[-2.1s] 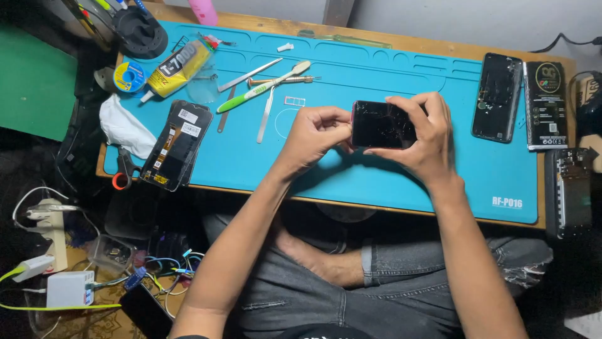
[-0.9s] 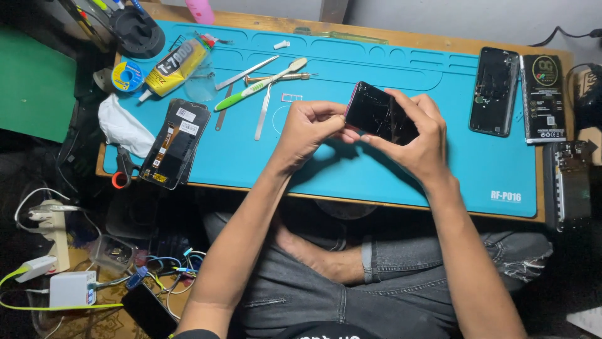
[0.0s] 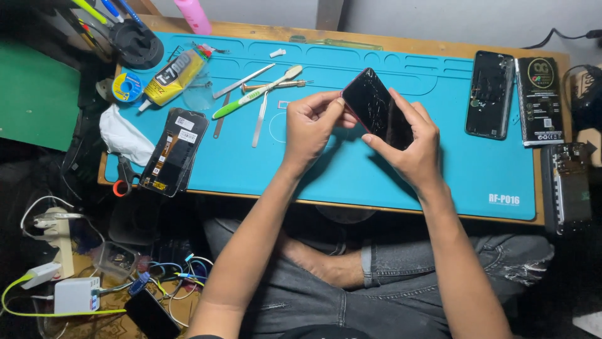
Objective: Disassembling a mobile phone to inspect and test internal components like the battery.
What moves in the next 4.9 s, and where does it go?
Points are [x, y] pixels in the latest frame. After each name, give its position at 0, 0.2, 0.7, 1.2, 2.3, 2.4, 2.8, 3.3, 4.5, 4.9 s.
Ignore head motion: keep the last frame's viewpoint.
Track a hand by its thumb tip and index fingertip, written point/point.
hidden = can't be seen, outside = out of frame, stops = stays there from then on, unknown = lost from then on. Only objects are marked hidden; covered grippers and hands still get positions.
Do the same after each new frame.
smartphone with cracked screen: [378, 109] [377, 111] [389, 110] [406, 105] [393, 102] [385, 107] [378, 117] [374, 125] [398, 111] [397, 114]
red phone back cover: [357, 115] [355, 116] [373, 121] [389, 111] [377, 100] [369, 95] [360, 97] [353, 107] [401, 112] [400, 115]
left hand: [342, 102]/[349, 95] [339, 100]/[348, 96] [368, 113]/[373, 105] [391, 127]/[397, 120] [353, 108]/[366, 88] [346, 106]/[360, 96] [346, 115]/[351, 100] [340, 124]/[352, 88] [361, 144]/[380, 134] [360, 149]/[382, 131]
right hand: [361, 137]/[388, 91] [358, 140]/[384, 92] [398, 106]/[404, 95] [417, 103]/[420, 93] [374, 122]/[405, 93] [358, 127]/[397, 89] [346, 138]/[386, 88] [347, 149]/[383, 96] [388, 122]/[410, 90] [390, 129]/[406, 92]

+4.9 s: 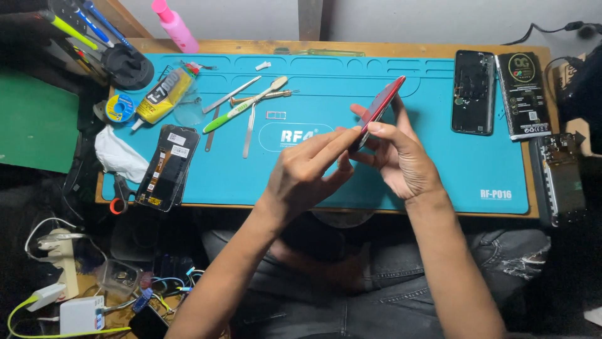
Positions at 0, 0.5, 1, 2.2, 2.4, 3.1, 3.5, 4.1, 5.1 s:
smartphone with cracked screen: [377, 113] [376, 116] [360, 130] [357, 138] [357, 139] [364, 136] [369, 138] [404, 122] [398, 131]
red phone back cover: [380, 113] [371, 115] [351, 130] [341, 108] [339, 112] [357, 136] [340, 128] stops
SIM card tray: [276, 115] [276, 115] [276, 115] [276, 115] [276, 115] [276, 115] [276, 115] [276, 115] [321, 124]
left hand: [342, 149]/[359, 130] [355, 143]/[364, 99] [346, 124]/[353, 81] [322, 129]/[332, 117] [319, 129]/[327, 120] [355, 143]/[351, 121] [329, 130]/[337, 120] [320, 125]/[324, 122] [322, 128]/[315, 123]
right hand: [373, 128]/[389, 91] [347, 157]/[409, 81] [348, 173]/[372, 99] [353, 176]/[363, 97] [360, 177]/[360, 100] [351, 165]/[358, 113] [371, 152]/[369, 109] [397, 126]/[434, 88] [393, 133]/[429, 93]

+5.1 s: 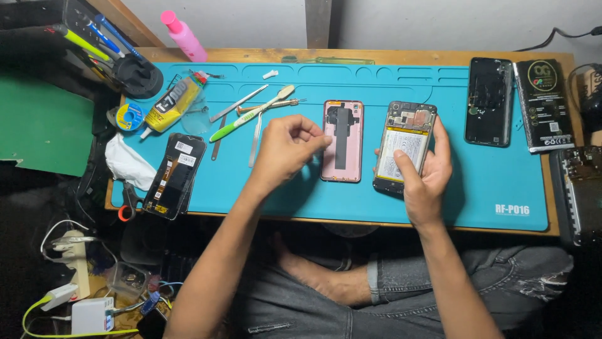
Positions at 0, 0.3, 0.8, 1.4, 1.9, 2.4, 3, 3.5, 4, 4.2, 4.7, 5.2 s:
gold precision screwdriver: [271, 105] [271, 105] [271, 105] [271, 105] [271, 105] [271, 105] [271, 105] [271, 105] [275, 103] [262, 89] [304, 129] [357, 155]
green and white toothbrush: [252, 113] [252, 113] [252, 113] [252, 113] [252, 113] [263, 110] [257, 111] [257, 112] [266, 93] [253, 101] [241, 109] [241, 109]
curved metal tweezers: [255, 141] [255, 141] [255, 141] [255, 141] [256, 139] [258, 136] [268, 126] [261, 132] stops
left hand: [328, 144]/[321, 139] [326, 141]/[323, 142] [273, 135]/[263, 122] [270, 121]/[256, 106] [255, 107]/[256, 102] [265, 122]/[262, 110] [268, 120]/[269, 116] [274, 118]/[274, 110] [277, 103]/[275, 101] [261, 80]/[269, 79] [308, 129]/[311, 114] [355, 161]/[359, 150]
right hand: [398, 151]/[436, 112] [401, 151]/[439, 113] [398, 150]/[420, 119] [397, 147]/[419, 121] [394, 145]/[418, 120] [394, 144]/[418, 120] [394, 145]/[417, 120] [391, 146]/[416, 120] [394, 149]/[417, 120] [396, 150]/[419, 122] [401, 145]/[416, 117] [405, 147]/[411, 115]

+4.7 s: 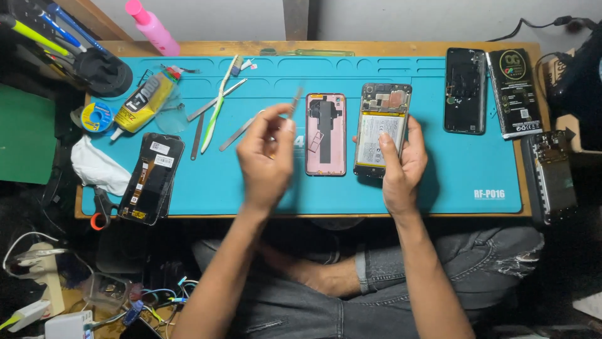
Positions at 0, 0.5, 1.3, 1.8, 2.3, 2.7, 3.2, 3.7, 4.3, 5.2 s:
smartphone with cracked screen: [382, 131] [382, 128] [365, 131] [364, 131] [371, 130] [366, 131] [365, 131] [366, 131] [365, 131] [390, 125]
gold precision screwdriver: [285, 122] [337, 146] [336, 148] [337, 148] [343, 142] [332, 146] [330, 148] [332, 149] [340, 142] [291, 146]
left hand: [290, 122]/[291, 106] [338, 152]/[342, 141] [340, 150]/[343, 138] [339, 151]/[343, 141] [332, 146]/[338, 143] [330, 143]/[335, 149] [350, 155]/[336, 134] [339, 138]/[341, 150] [341, 137]/[342, 148] [316, 139]/[317, 136]
right hand: [383, 134]/[397, 106] [387, 136]/[391, 103] [384, 145]/[370, 114] [382, 145]/[369, 114] [381, 144]/[369, 115] [380, 145]/[369, 116] [377, 145]/[367, 116] [377, 144]/[368, 114] [377, 145]/[368, 115] [408, 136]/[400, 103]

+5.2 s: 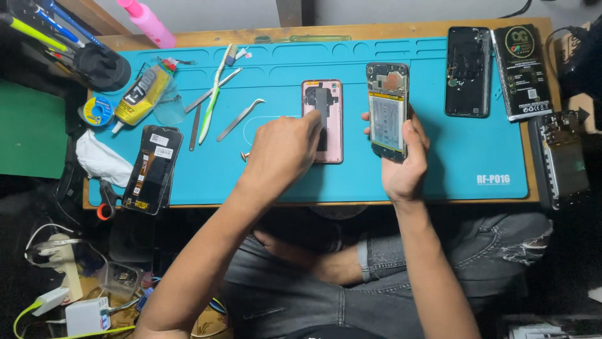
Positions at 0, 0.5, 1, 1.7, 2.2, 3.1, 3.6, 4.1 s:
smartphone with cracked screen: [388, 112] [384, 117] [381, 119] [376, 122] [372, 120] [368, 96] [369, 97] [384, 93]
gold precision screwdriver: [282, 138] [329, 132] [324, 133] [323, 131] [330, 118] [325, 103] [327, 109] [301, 132]
small metal bracket: hidden hidden hidden hidden hidden hidden [357, 85] [343, 125]
left hand: [312, 129]/[314, 126] [336, 129]/[346, 116] [331, 128]/[339, 116] [331, 128]/[338, 117] [332, 125]/[331, 122] [338, 109]/[327, 89] [335, 109]/[329, 108] [311, 122]/[316, 116]
right hand: [407, 123]/[398, 89] [409, 123]/[389, 94] [409, 123]/[383, 104] [402, 126]/[375, 108] [394, 125]/[371, 102] [387, 97]/[368, 72] [387, 98]/[367, 74] [410, 87]/[386, 63]

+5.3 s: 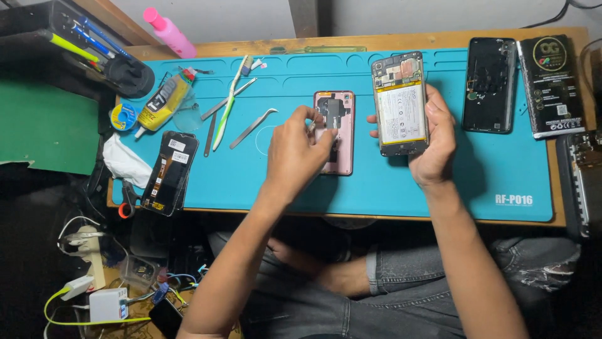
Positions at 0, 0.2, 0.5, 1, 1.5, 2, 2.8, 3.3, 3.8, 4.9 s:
smartphone with cracked screen: [401, 105] [397, 106] [396, 107] [401, 118] [395, 125] [391, 126] [396, 126] [397, 128] [398, 128] [405, 131]
gold precision screwdriver: [309, 132] [297, 122] [267, 115] [236, 126] stops
left hand: [330, 135]/[321, 127] [294, 137]/[303, 117] [268, 119]/[275, 107] [345, 141]/[344, 124] [385, 131]/[387, 112] [391, 114]/[396, 110] [383, 138]/[368, 99] [374, 140]/[368, 107] [367, 133]/[369, 108] [378, 122]/[375, 129]
right hand: [429, 103]/[405, 79] [424, 103]/[401, 79] [419, 102]/[398, 79] [433, 115]/[412, 84] [421, 130]/[415, 97] [418, 130]/[409, 101] [415, 132]/[406, 96] [416, 135]/[417, 100] [414, 136]/[417, 98] [440, 129]/[404, 107]

